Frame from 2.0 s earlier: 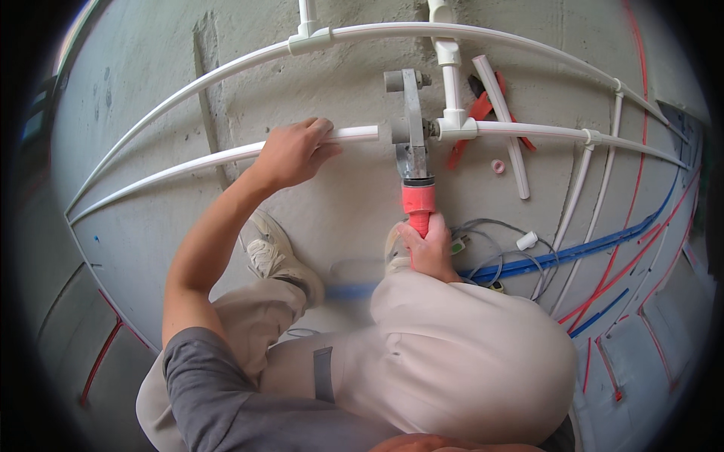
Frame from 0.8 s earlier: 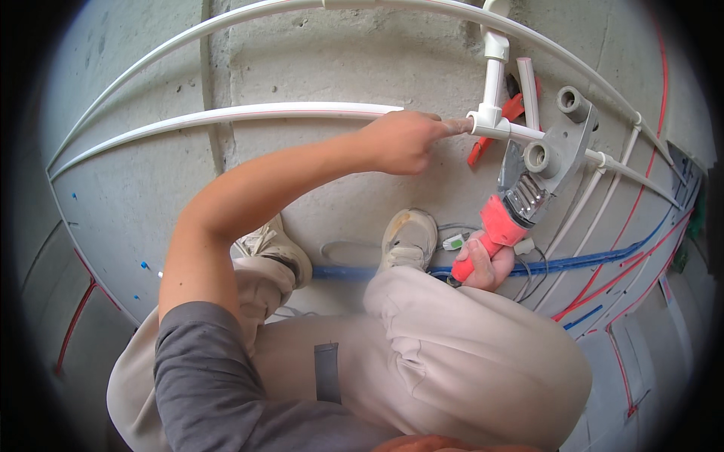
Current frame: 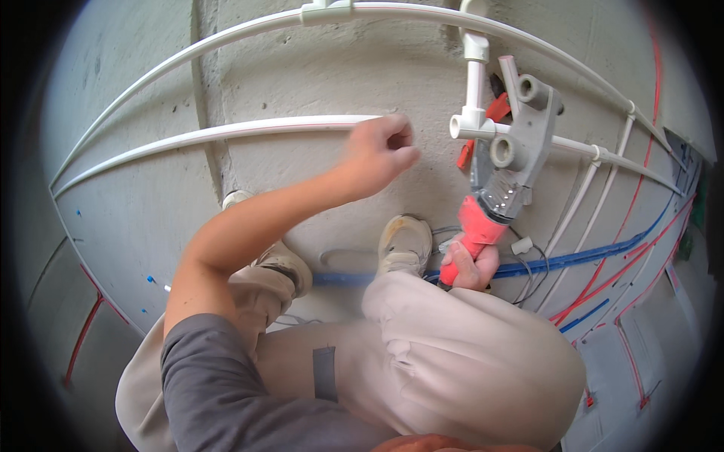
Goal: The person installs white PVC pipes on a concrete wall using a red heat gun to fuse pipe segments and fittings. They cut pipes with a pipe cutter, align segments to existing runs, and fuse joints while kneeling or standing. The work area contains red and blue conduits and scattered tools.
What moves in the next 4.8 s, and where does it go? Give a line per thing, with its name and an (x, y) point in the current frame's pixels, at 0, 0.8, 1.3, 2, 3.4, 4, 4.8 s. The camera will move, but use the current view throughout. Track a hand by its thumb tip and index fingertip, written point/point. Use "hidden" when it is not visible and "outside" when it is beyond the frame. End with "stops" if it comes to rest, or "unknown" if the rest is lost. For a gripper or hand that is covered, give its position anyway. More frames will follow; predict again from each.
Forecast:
red-handled pipe fusion welder: (500, 194) (415, 166) (419, 172) (419, 178) (438, 170) stops
long white pipe: (226, 131) (225, 128) (234, 128) (240, 125) (253, 128) (259, 131) (266, 133)
white pipe with tee fittings: (501, 131) (501, 131) (501, 131) (501, 131) (540, 146) stops
left hand: (402, 152)/(407, 140) (336, 128)/(319, 121) (361, 133)/(342, 127) (362, 132)/(336, 130) (367, 142)/(341, 140) (372, 146)/(347, 143) (374, 147)/(350, 142)
right hand: (452, 246)/(458, 238) (399, 223)/(412, 205) (400, 225)/(410, 217) (393, 232)/(408, 219) (465, 154)/(483, 122) stops

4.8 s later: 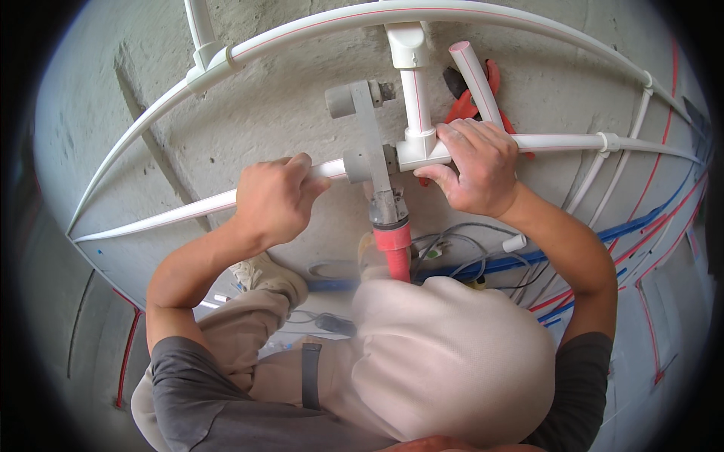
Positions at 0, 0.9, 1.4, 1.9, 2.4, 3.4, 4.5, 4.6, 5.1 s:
red-handled pipe fusion welder: (387, 208) (387, 208) (387, 208) (387, 208) (387, 208) (387, 208) (381, 184) (380, 179) (383, 186)
long white pipe: (213, 203) (215, 199) (197, 203) (203, 202) (207, 200) (197, 203) (183, 213) stops
left hand: (321, 184)/(296, 184) (322, 184)/(298, 182) (334, 180)/(311, 179) (331, 178)/(308, 176) (325, 176)/(301, 175) (335, 178)/(310, 177) (324, 162)/(299, 165) (325, 161)/(300, 164) (321, 164)/(293, 166)
right hand: (426, 172)/(441, 133) (426, 171)/(441, 135) (428, 167)/(443, 131) (425, 168)/(444, 132) (421, 170)/(440, 131) (425, 168)/(443, 130) (386, 235)/(400, 214) (382, 236)/(391, 223) (370, 245)/(379, 252)

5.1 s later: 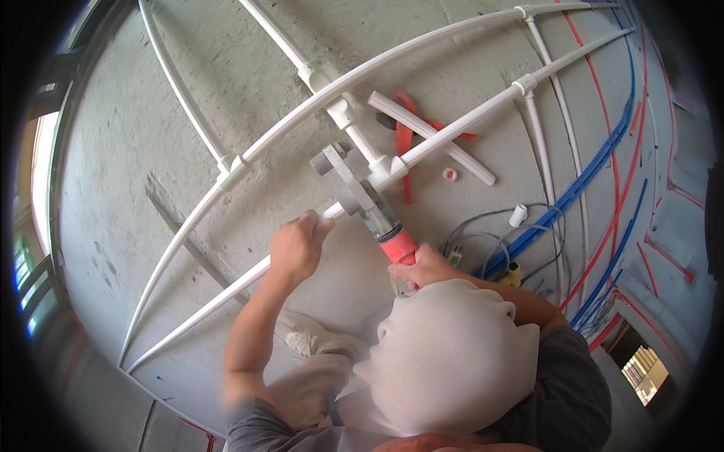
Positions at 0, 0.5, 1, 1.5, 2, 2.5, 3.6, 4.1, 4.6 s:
red-handled pipe fusion welder: (381, 221) (366, 218) (355, 236) (588, 134) (472, 52) (468, 52) (467, 66) stops
long white pipe: (234, 288) (228, 299) (209, 319) (234, 301) (245, 274) (255, 266) (261, 268) (261, 267) (268, 266)
white pipe with tee fittings: (458, 127) (458, 127) (458, 127) (458, 127) (443, 132) (442, 136) (438, 140) stops
left hand: (330, 223)/(311, 234) (314, 221)/(299, 235) (289, 247)/(275, 258) (334, 230)/(318, 236) (351, 203)/(332, 211) (355, 205)/(336, 210) (356, 210)/(341, 217) (359, 212)/(345, 216) (366, 210)/(350, 218)
right hand: (393, 271)/(403, 274) (383, 271)/(395, 276) (382, 304)/(386, 299) (544, 175)/(549, 177) (467, 111)/(470, 99) (464, 111)/(470, 98) (460, 120)/(463, 115) stops

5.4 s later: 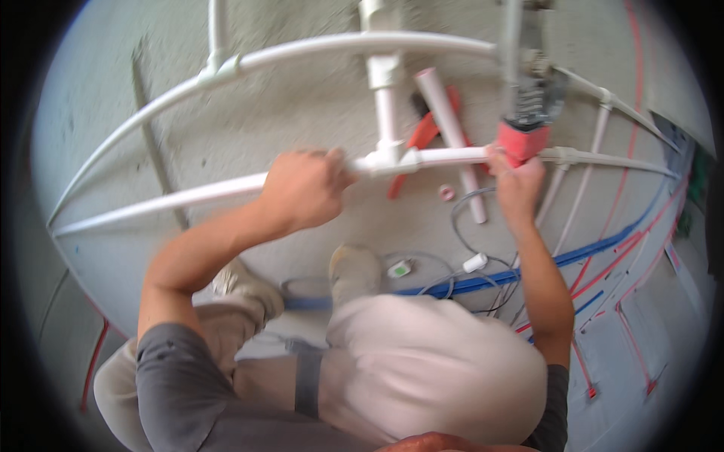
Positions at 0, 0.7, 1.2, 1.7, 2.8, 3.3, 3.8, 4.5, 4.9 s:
red-handled pipe fusion welder: (526, 110) outside (548, 24) stops
long white pipe: (221, 190) (209, 191) (211, 190) (212, 189) (217, 181) (219, 177) stops
white pipe with tee fittings: (466, 155) (486, 153) (486, 153) (486, 153) (486, 153) (486, 153) (481, 150) stops
short white pipe offcut: (456, 140) (456, 140) (456, 140) hidden (456, 223) (452, 228) (443, 231) stops
red pipe cutter: (427, 130) (427, 130) (427, 130) (407, 177) (423, 232) stops
small pink pipe ring: (447, 193) (447, 193) (447, 193) (447, 193) (447, 231) (458, 250) (447, 248) stops
left hand: (347, 177)/(327, 175) (343, 175)/(327, 171) (345, 172)/(327, 169) (346, 171)/(328, 169) (347, 167)/(329, 161) (330, 172)/(324, 152) (296, 171)/(293, 160) (294, 173)/(291, 155) (301, 167)/(287, 147)
right hand: (492, 149)/(496, 148) (529, 7)/(528, 6) (496, 82)/(507, 83) (412, 120)/(415, 113) (459, 232)/(463, 205) (450, 252)/(457, 216) (413, 164)/(414, 136) (404, 167)/(413, 135) (395, 163)/(409, 132)

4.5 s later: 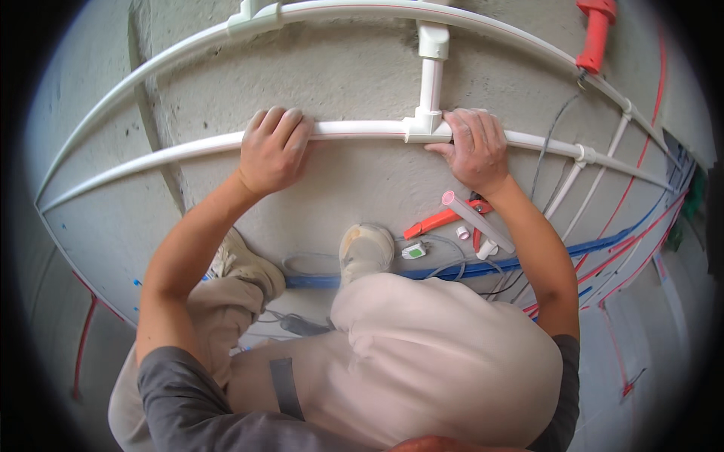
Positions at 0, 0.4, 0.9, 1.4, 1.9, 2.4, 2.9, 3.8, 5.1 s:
long white pipe: (232, 140) (226, 140) (213, 146) (213, 145) (300, 128) (219, 142) (209, 146) (220, 145) (205, 144)
left hand: (311, 141)/(311, 120) (319, 135)/(305, 110) (292, 138)/(275, 119) (295, 138)/(278, 127) (293, 138)/(277, 133) (295, 129)/(276, 122) (293, 132)/(278, 119) (291, 150)/(283, 137) (293, 133)/(279, 127)
right hand: (432, 145)/(448, 114) (423, 140)/(444, 109) (420, 134)/(443, 106) (420, 138)/(445, 110) (425, 134)/(453, 105) (416, 129)/(440, 104) (413, 130)/(437, 107) (424, 148)/(451, 118) (414, 139)/(435, 115)

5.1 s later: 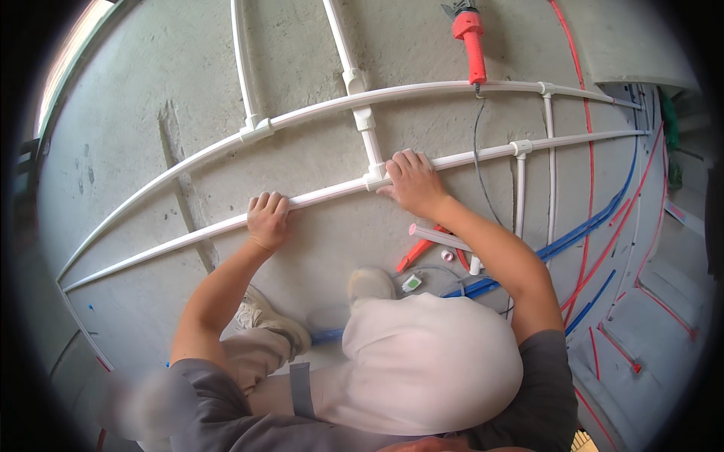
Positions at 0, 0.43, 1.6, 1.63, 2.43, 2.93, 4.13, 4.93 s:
long white pipe: (232, 223) (213, 229) (207, 232) (206, 231) (236, 221) (238, 221) (235, 222) (230, 225)
white pipe with tee fittings: (455, 160) (453, 159) (449, 161) (449, 161) (446, 161) (444, 163) (445, 163) (433, 166)
right hand: (382, 193)/(390, 170) (383, 189)/(392, 167) (389, 185)/(397, 161) (388, 185)/(397, 161) (383, 191)/(394, 163) (375, 191)/(392, 163) (376, 192)/(393, 164) (379, 189)/(390, 148)

